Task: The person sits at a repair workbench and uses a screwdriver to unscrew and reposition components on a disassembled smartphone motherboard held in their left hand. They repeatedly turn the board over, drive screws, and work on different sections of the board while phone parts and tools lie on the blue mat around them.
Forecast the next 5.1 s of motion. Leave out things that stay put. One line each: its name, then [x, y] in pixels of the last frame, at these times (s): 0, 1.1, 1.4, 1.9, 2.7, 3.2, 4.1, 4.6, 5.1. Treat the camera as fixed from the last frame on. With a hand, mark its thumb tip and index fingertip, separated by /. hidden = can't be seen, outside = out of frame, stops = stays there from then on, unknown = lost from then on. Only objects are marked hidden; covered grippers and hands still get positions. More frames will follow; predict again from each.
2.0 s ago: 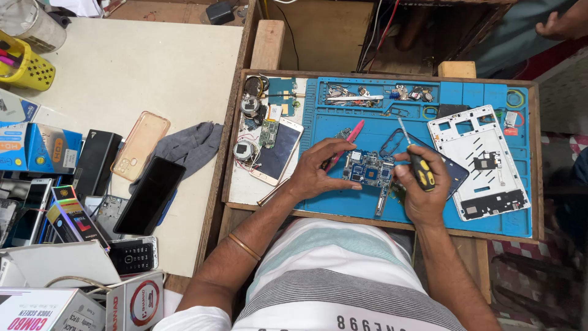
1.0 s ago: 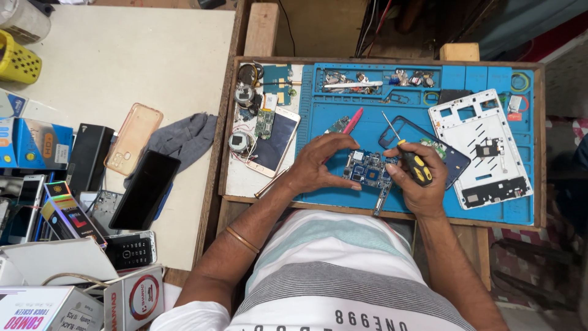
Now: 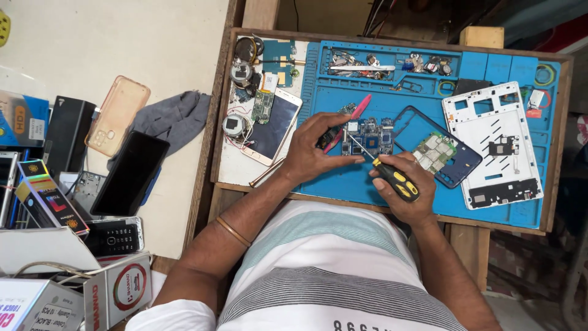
blue smartphone motherboard: [369, 141] [370, 136] [370, 136] [371, 136] [375, 138] [380, 142] [383, 141] [374, 136] [376, 133]
yellow and black screwdriver: [387, 171] [390, 165] [390, 161] [394, 162] [395, 166] [411, 167] [418, 165] [406, 159] [394, 155]
left hand: [358, 164]/[350, 117] [361, 161]/[352, 115] [362, 161]/[351, 118] [362, 161]/[352, 119] [363, 160]/[358, 116] [368, 170]/[360, 129] [370, 164]/[362, 123] [366, 164]/[356, 118] [363, 163]/[358, 113]
right hand: [376, 178]/[382, 156] [381, 167]/[382, 151] [380, 165]/[382, 148] [385, 165]/[384, 150] [390, 168]/[388, 155] [405, 169]/[403, 156] [415, 170]/[413, 155] [399, 162]/[399, 148] [386, 160]/[389, 143]

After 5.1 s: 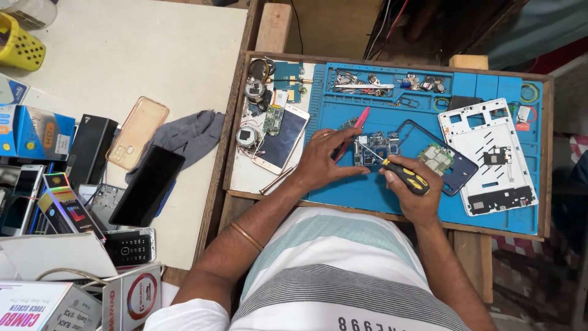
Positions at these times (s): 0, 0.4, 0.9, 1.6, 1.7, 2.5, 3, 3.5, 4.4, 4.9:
blue smartphone motherboard: [378, 149] [376, 149] [376, 149] [370, 137] [371, 138] [374, 147] [372, 146] [372, 145] [373, 145] [370, 141]
yellow and black screwdriver: [396, 169] [395, 172] [397, 171] [428, 160] [425, 156] [413, 163] [413, 162] [411, 161] [413, 161] [424, 158]
left hand: [366, 178]/[360, 130] [364, 176]/[359, 131] [364, 175]/[359, 131] [357, 161]/[348, 121] [358, 162]/[348, 121] [361, 170]/[358, 123] [361, 169]/[355, 124] [361, 168]/[350, 124] [361, 167]/[352, 124] [359, 164]/[348, 123]
right hand: [388, 174]/[390, 158] [386, 174]/[388, 160] [388, 174]/[388, 162] [421, 160]/[424, 148] [415, 158]/[419, 144] [395, 164]/[399, 149] [396, 163]/[401, 148] [395, 162]/[400, 148] [395, 163]/[400, 148] [414, 160]/[418, 145]

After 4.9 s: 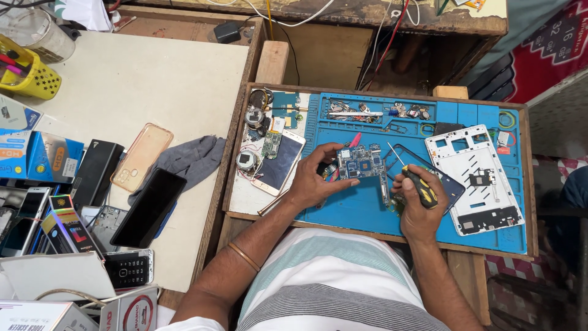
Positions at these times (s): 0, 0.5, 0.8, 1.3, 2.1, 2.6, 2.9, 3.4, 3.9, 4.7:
yellow and black screwdriver: [415, 180] [406, 184] [406, 184] [407, 188] [384, 195] [386, 195] [387, 190] [386, 197] [401, 186] [402, 189]
left hand: [353, 186]/[342, 147] [352, 180]/[339, 141] [351, 181]/[339, 142] [351, 182]/[339, 143] [355, 191]/[348, 150] [357, 192]/[349, 151] [356, 192]/[348, 151] [355, 190]/[347, 150] [355, 186]/[345, 144] [336, 160]/[342, 153]
right hand: [406, 182]/[409, 168] [399, 185]/[402, 171] [398, 185]/[400, 172] [398, 190]/[403, 175] [375, 200]/[377, 183] [378, 199]/[378, 184] [378, 195]/[380, 180] [377, 201]/[377, 187] [383, 189]/[390, 172] [382, 191]/[390, 175]

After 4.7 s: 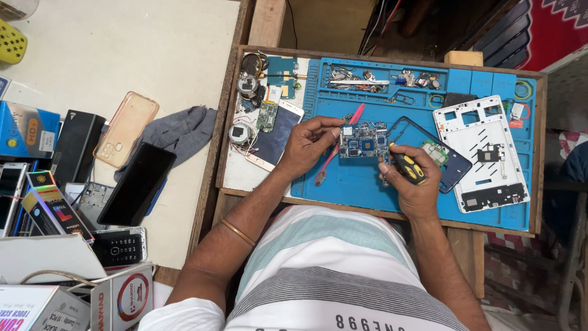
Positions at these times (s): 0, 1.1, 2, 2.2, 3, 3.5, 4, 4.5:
left hand: [336, 133]/[343, 125] [335, 132]/[340, 116] stops

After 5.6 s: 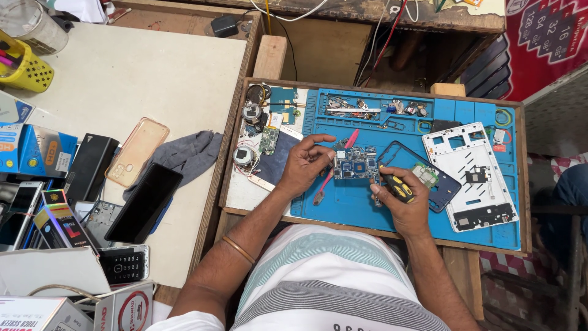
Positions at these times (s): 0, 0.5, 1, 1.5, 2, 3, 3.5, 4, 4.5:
yellow and black screwdriver: [395, 184] [399, 183] [401, 182] [401, 182] [400, 182] [408, 179] [375, 191] [379, 190] [383, 195]
left hand: [333, 155]/[334, 140] [335, 156]/[339, 144] [347, 182]/[343, 142] [348, 183]/[343, 142] [349, 185]/[344, 141] [349, 184]/[345, 142] [352, 188]/[351, 144] stops
right hand: [375, 188]/[380, 172] [377, 186]/[384, 170] [379, 185]/[387, 170] [381, 185]/[387, 169] [380, 186]/[386, 169] [393, 182]/[404, 165] [366, 197]/[371, 177] [371, 194]/[374, 176] [374, 196]/[375, 182]

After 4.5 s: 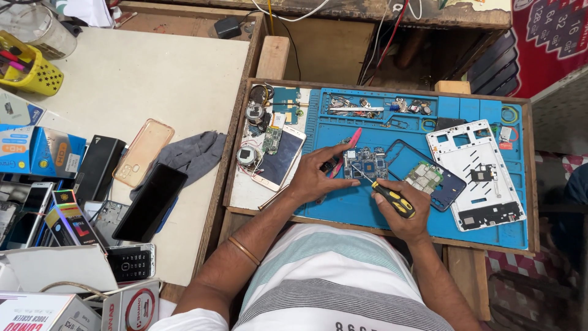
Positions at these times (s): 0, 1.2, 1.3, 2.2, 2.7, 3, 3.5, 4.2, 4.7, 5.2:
blue smartphone motherboard: [367, 165] [365, 164] [365, 163] [359, 159] stops
yellow and black screwdriver: [387, 194] [381, 189] [381, 192] [398, 186] [425, 175] [405, 177] [401, 183] [401, 182] [402, 182] [410, 175]
left hand: [355, 188]/[352, 145] [354, 188]/[352, 144] [353, 188]/[351, 145] [349, 182]/[343, 142] stops
right hand: [378, 195]/[379, 181] [373, 194]/[375, 176] [373, 195]/[375, 179] [390, 190]/[392, 175] [416, 173]/[420, 161] [392, 177]/[397, 165] [384, 183]/[390, 168] [383, 183]/[389, 167] [384, 183]/[389, 166] [396, 176]/[402, 161]

